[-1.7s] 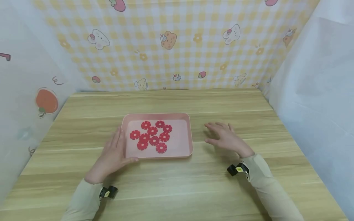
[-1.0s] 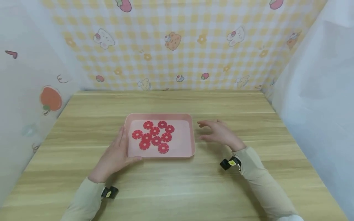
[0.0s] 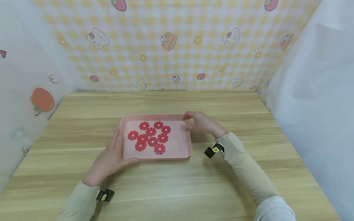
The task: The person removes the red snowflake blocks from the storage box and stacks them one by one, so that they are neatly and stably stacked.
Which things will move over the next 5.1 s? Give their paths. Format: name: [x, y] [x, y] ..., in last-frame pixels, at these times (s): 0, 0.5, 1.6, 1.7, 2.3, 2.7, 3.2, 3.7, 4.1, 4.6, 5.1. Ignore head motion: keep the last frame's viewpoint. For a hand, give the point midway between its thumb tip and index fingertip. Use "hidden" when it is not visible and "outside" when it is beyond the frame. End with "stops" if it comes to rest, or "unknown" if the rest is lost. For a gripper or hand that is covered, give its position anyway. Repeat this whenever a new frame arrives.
red snowflake block: [166, 130] [166, 130] [166, 130] [166, 130] [165, 130] [165, 129] [165, 129] [166, 127] [171, 123] [189, 119] [200, 124]
right hand: [181, 124] [170, 123] [164, 128] [163, 129] [161, 131] [160, 131] [159, 131] [160, 131] [167, 125] [184, 121] [195, 129]

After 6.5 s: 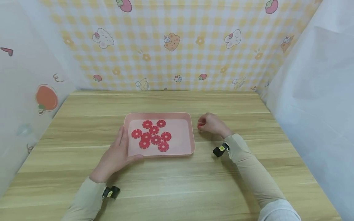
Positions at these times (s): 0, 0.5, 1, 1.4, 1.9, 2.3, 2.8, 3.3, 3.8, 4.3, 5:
red snowflake block: [154, 130] [154, 130] [154, 130] [154, 130] [154, 130] [153, 130] [153, 130] [153, 126] [159, 120] [170, 116] [191, 118]
right hand: [197, 126] [191, 121] [173, 121] [158, 124] [150, 130] [150, 132] [150, 133] [151, 129] [155, 123] [168, 118] [189, 119]

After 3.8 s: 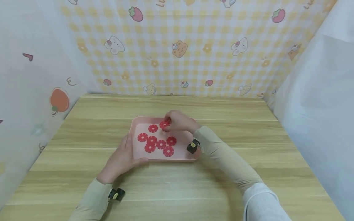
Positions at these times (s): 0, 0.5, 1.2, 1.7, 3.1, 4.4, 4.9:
red snowflake block: [165, 124] [176, 120] [196, 122] [207, 126] [207, 131] stops
right hand: [161, 127] [174, 123] [195, 123] [205, 128] [206, 133] [178, 124] [159, 131]

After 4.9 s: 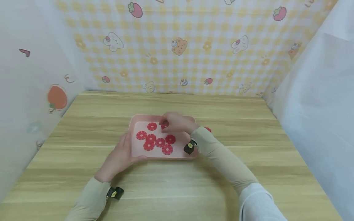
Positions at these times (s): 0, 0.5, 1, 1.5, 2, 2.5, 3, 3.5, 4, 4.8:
red snowflake block: [151, 139] [151, 139] [151, 138] [152, 134] [163, 125] [184, 119] [203, 121] [208, 128] stops
right hand: [158, 130] [148, 137] [147, 141] [148, 137] [160, 127] [181, 121] [200, 123] [206, 130] [205, 131] [203, 127]

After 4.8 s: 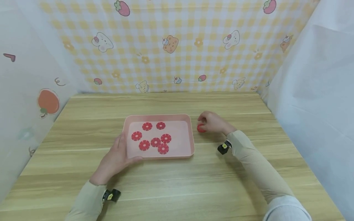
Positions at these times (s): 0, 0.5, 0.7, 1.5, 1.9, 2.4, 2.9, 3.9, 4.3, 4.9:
red snowflake block: [166, 139] [166, 139] [166, 139] [166, 139] [166, 139] [165, 138] [164, 138] [163, 138] [164, 134] [172, 126]
right hand: [197, 125] [184, 122] [179, 124] [163, 136] [161, 138] [162, 141] [161, 141] [160, 142] [162, 139] [169, 128]

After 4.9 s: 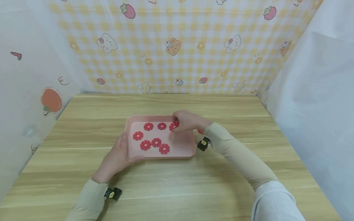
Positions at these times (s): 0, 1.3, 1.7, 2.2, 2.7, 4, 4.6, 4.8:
red snowflake block: [174, 126] [204, 127] stops
right hand: [171, 129] [202, 128] [201, 129] [201, 128] [197, 125] [146, 132] [134, 138] [133, 139]

